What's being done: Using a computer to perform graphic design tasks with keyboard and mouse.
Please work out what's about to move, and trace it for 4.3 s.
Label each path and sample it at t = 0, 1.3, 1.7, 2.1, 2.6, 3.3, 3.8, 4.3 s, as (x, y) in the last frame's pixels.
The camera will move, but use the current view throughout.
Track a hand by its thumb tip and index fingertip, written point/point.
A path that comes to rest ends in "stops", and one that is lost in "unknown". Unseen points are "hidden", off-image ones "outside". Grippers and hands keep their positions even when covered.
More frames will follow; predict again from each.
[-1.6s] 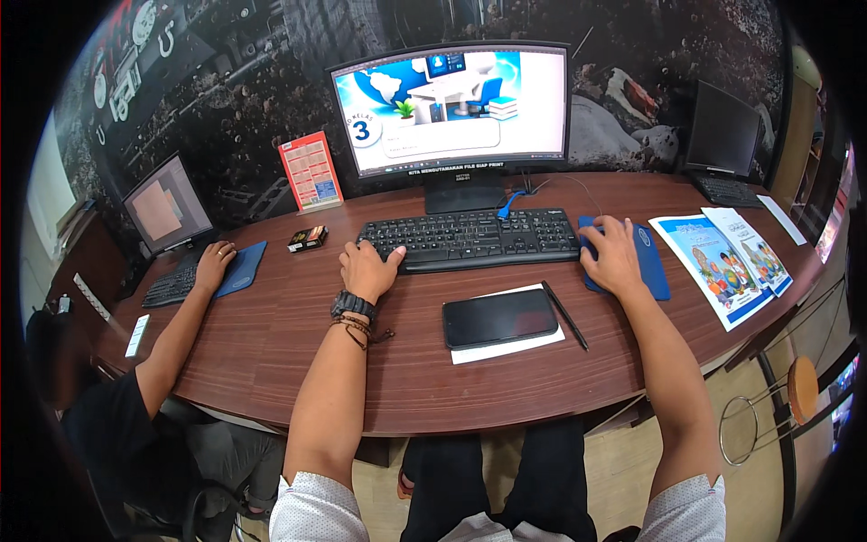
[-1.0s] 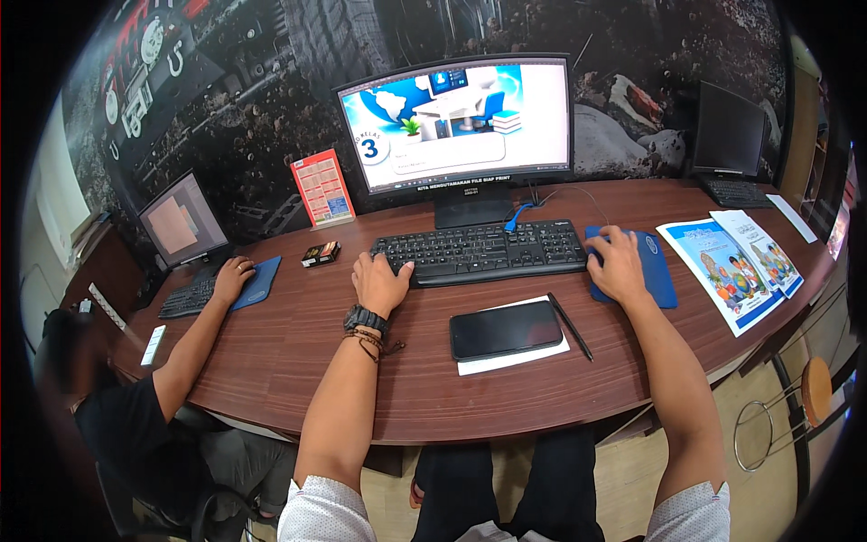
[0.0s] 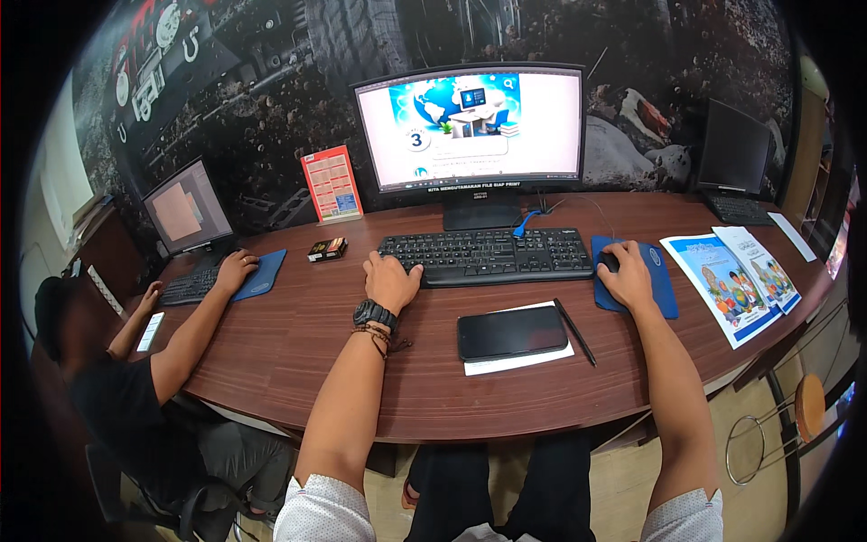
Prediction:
left hand: (420, 269)/(392, 269) (427, 261)/(412, 251) (426, 258)/(393, 242) (426, 263)/(397, 249) (431, 265)/(421, 264) (432, 265)/(416, 257) (429, 267)/(403, 251) (429, 271)/(409, 257)

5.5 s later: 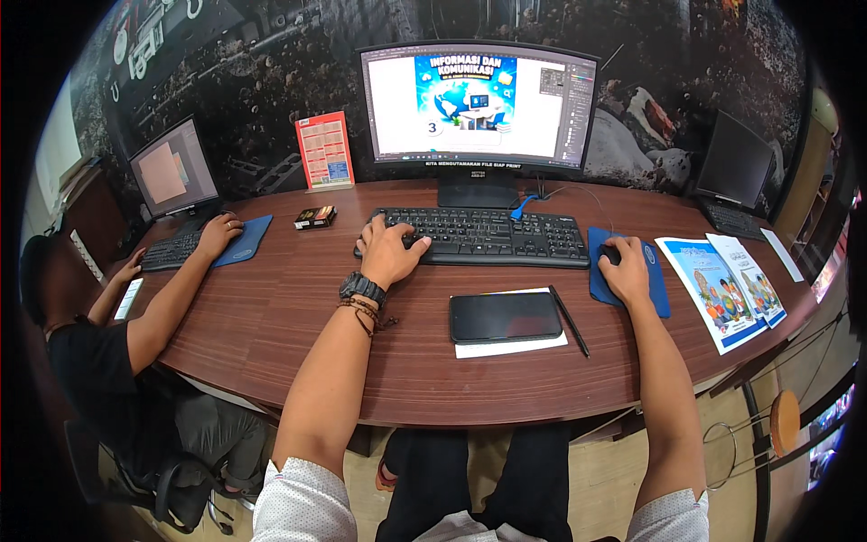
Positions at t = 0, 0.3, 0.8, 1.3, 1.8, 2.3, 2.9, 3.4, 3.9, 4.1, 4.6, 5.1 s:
left hand: (425, 243)/(410, 234) (414, 239)/(398, 228) (410, 243)/(394, 225) (411, 243)/(393, 224) (411, 244)/(394, 227) (411, 243)/(393, 226) (412, 243)/(394, 229) (424, 246)/(384, 223) (426, 247)/(383, 225) (425, 247)/(383, 225) (424, 247)/(384, 226) (424, 248)/(378, 229)

